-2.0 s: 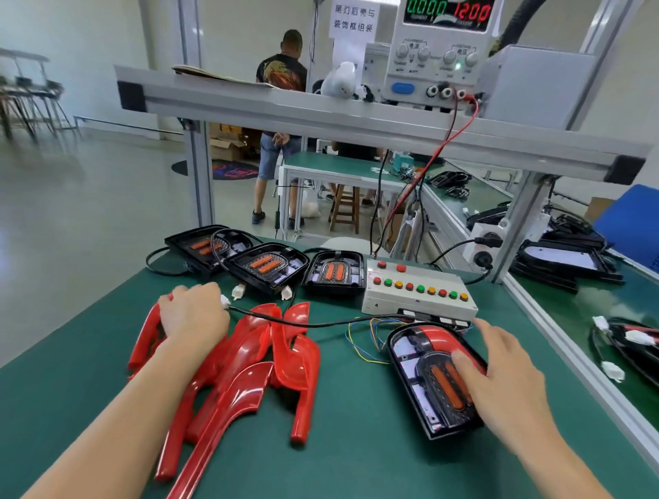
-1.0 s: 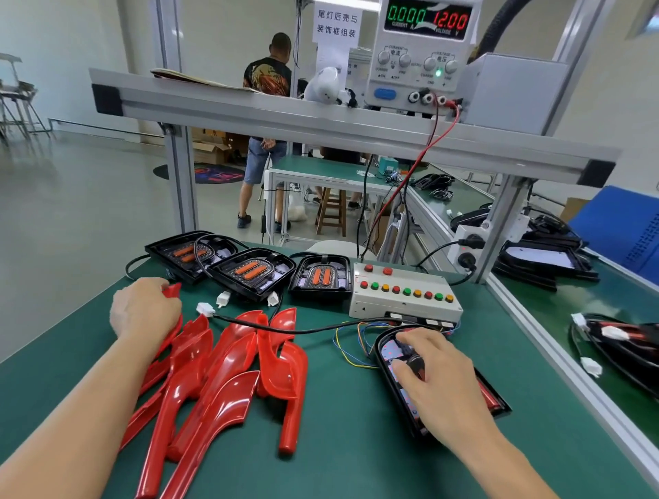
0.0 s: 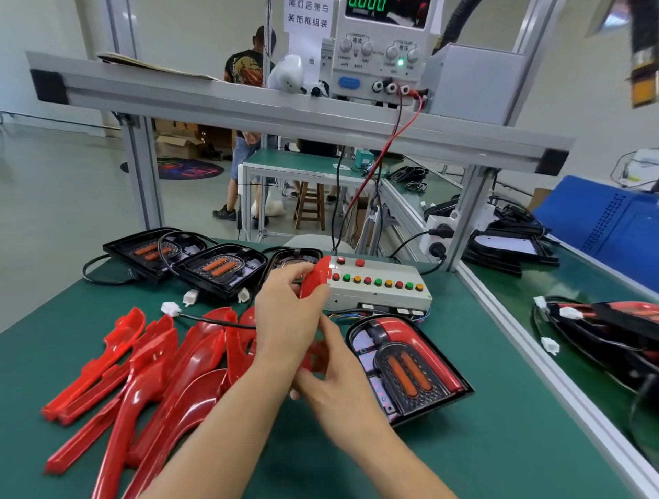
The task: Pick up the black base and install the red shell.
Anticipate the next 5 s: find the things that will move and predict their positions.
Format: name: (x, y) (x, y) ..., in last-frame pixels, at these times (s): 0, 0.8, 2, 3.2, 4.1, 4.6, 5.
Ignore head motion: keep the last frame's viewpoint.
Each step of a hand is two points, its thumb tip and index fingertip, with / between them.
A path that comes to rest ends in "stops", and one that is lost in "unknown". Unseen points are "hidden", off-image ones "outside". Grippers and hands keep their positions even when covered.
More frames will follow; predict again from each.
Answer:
black tail light base with cable: (404, 368) (404, 368) (430, 359) (439, 356) (468, 336) (450, 335) (478, 358)
red plastic shell: (314, 303) (402, 334) (387, 350) (392, 350) (418, 326) (406, 324) (433, 339)
left hand: (322, 284)/(317, 263) (344, 320)/(345, 317) (368, 313)/(379, 304) (383, 310)/(377, 295) (427, 342)/(412, 304) (407, 329)/(415, 306) (430, 338)/(436, 315)
right hand: (295, 370)/(292, 312) (410, 355)/(402, 336) (389, 427)/(399, 383) (411, 396)/(398, 382) (430, 374)/(420, 353) (503, 349)/(453, 340) (517, 337)/(446, 334)

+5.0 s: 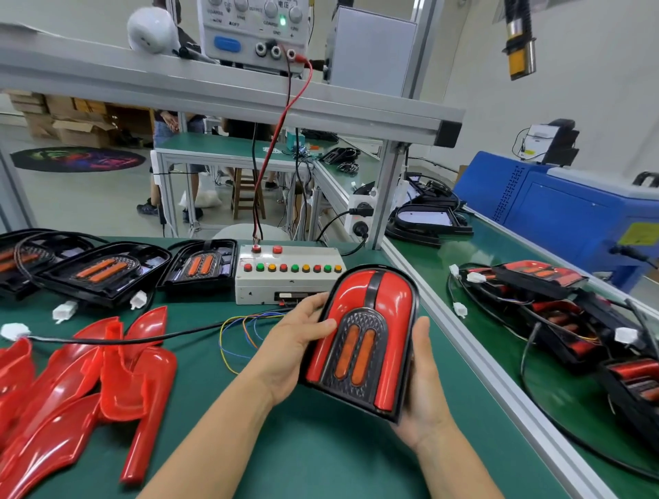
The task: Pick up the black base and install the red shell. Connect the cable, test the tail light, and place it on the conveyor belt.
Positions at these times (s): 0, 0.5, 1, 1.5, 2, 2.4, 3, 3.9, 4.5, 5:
black tail light base with cable: (362, 342) (396, 347) (447, 334) (438, 339) (456, 291) (490, 237) (470, 249) (415, 300) (412, 300) (418, 302)
red plastic shell: (335, 324) (366, 327) (419, 304) (408, 313) (431, 267) (470, 219) (450, 231) (397, 292) stops
left hand: (338, 322)/(344, 297) (349, 313)/(356, 288) (257, 318)/(258, 301) (182, 330)/(195, 331) (305, 318)/(309, 337) (316, 348)/(320, 370) (309, 359)/(317, 381) (292, 376)/(320, 392) (322, 380)/(326, 405) (330, 396)/(325, 417)
right hand: (414, 310)/(354, 316) (439, 321)/(397, 319) (499, 320)/(463, 304) (486, 319)/(440, 309) (516, 279)/(467, 265) (551, 220)/(501, 223) (519, 224)/(480, 238) (441, 273)/(450, 284) (423, 294)/(420, 281) (295, 283)/(294, 281)

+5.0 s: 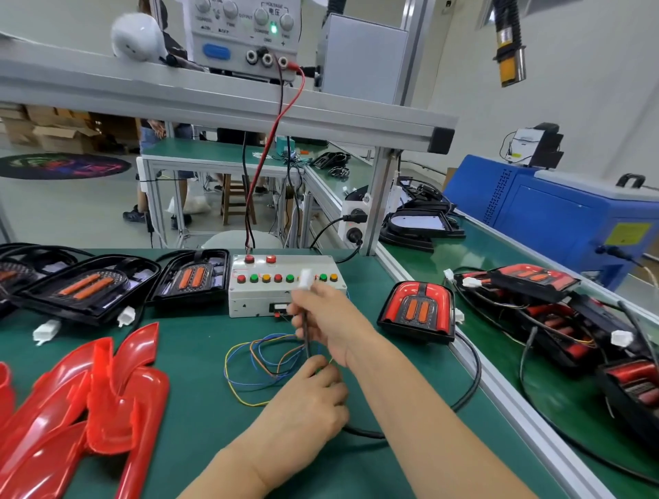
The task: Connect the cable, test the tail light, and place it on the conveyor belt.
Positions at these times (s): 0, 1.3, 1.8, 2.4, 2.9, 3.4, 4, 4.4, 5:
black tail light base with cable: (417, 311) (417, 311) (417, 311) (417, 311) (417, 311) (417, 311) (418, 310) (409, 313) (382, 298)
red plastic shell: (395, 301) (395, 301) (395, 301) (395, 301) (395, 301) (395, 301) (397, 300) (390, 299) (358, 283)
white test connector with colored wires: (276, 355) (295, 307) (286, 313) (282, 335) (294, 309) (306, 323) stops
left hand: (330, 413)/(326, 434) (279, 320)/(295, 312) (283, 311)/(290, 305) (283, 330)/(291, 334) (305, 323)/(299, 302) (296, 357)/(313, 347) (298, 338)/(314, 336) (299, 337)/(315, 335) (291, 323)/(295, 314)
right hand: (292, 295)/(290, 293) (318, 327)/(314, 328) (317, 330)/(301, 349) (304, 339)/(298, 366) (304, 325)/(297, 348) (340, 316)/(332, 317) (439, 308)/(451, 308) (413, 308)/(413, 309) (417, 291)/(392, 289)

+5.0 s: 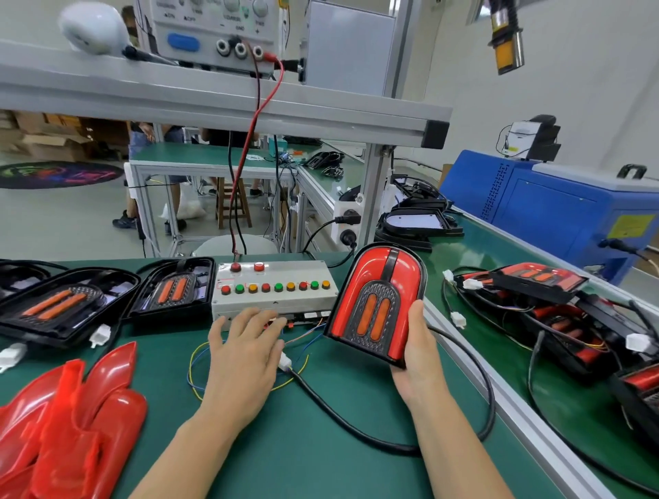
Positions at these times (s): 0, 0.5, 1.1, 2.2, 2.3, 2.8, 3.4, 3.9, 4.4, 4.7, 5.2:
left hand: (279, 338)/(284, 326) (234, 323)/(210, 278) (219, 307)/(224, 289) (316, 306)/(311, 268) (321, 305)/(310, 269) (323, 320)/(310, 273) (317, 327)/(313, 278) (324, 323)/(314, 276) (327, 320)/(313, 275) (328, 320)/(314, 271) (317, 323)/(317, 274)
right hand: (415, 298)/(388, 295) (405, 298)/(377, 297) (411, 298)/(384, 297) (420, 299)/(387, 299) (421, 300)/(390, 299) (423, 297)/(390, 299) (422, 301)/(391, 299) (425, 301)/(393, 299) (429, 299)/(392, 296) stops

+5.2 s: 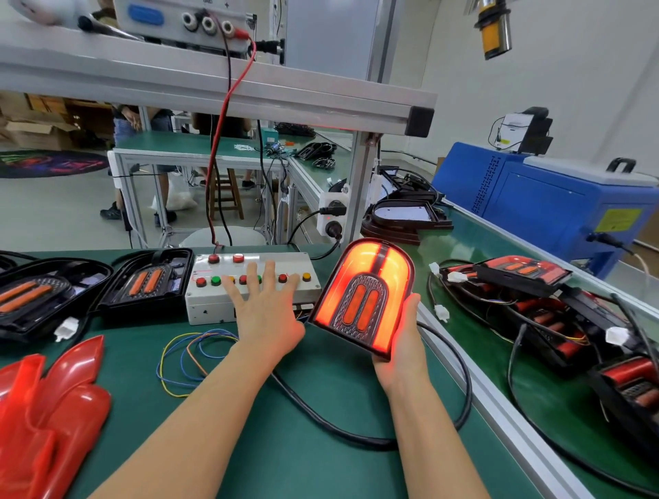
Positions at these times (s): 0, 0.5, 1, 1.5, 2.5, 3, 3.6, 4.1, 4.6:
black tail light base with cable: (364, 296) (364, 300) (358, 320) (358, 327) stops
red plastic shell: (337, 281) (338, 285) (333, 308) (335, 316) (327, 316) stops
white test connector with colored wires: (208, 357) (208, 357) (208, 357) (208, 357) (208, 357) (208, 357) (229, 357) (236, 356) (231, 362)
left hand: (296, 315)/(297, 266) (295, 316)/(297, 265) (293, 317)/(296, 266) (299, 316)/(296, 266) (235, 351)/(251, 325) (230, 350)/(243, 317) (240, 347)/(258, 316) (236, 348)/(256, 338) (226, 352)/(252, 331)
right hand: (410, 291)/(377, 290) (411, 293)/(378, 292) (397, 301)/(373, 314) (396, 311)/(374, 322) (398, 315)/(391, 339) (304, 322)/(308, 317) (258, 354)/(263, 339) (261, 352)/(262, 352) (267, 342)/(268, 345)

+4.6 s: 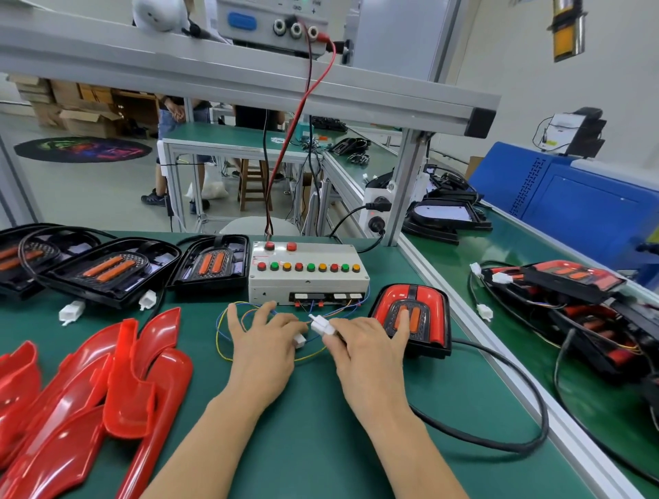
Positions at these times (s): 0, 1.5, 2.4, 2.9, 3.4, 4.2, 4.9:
black tail light base with cable: (412, 319) (412, 319) (410, 319) (427, 323) (474, 319) outside (658, 297)
red plastic shell: (386, 306) (386, 306) (393, 305) (410, 306) (459, 297) (652, 270) (649, 277)
white test connector with colored wires: (299, 340) (310, 327) stops
left hand: (286, 331)/(307, 315) (333, 336)/(329, 352) (380, 323)/(372, 319) (401, 328)/(386, 308) (434, 322)/(444, 307) (615, 291)/(594, 271) (630, 338)/(603, 297)
right hand: (328, 324)/(327, 328) (473, 305)/(480, 298) (430, 310)/(421, 311) (434, 332)/(432, 319) (474, 332)/(493, 303) outside outside

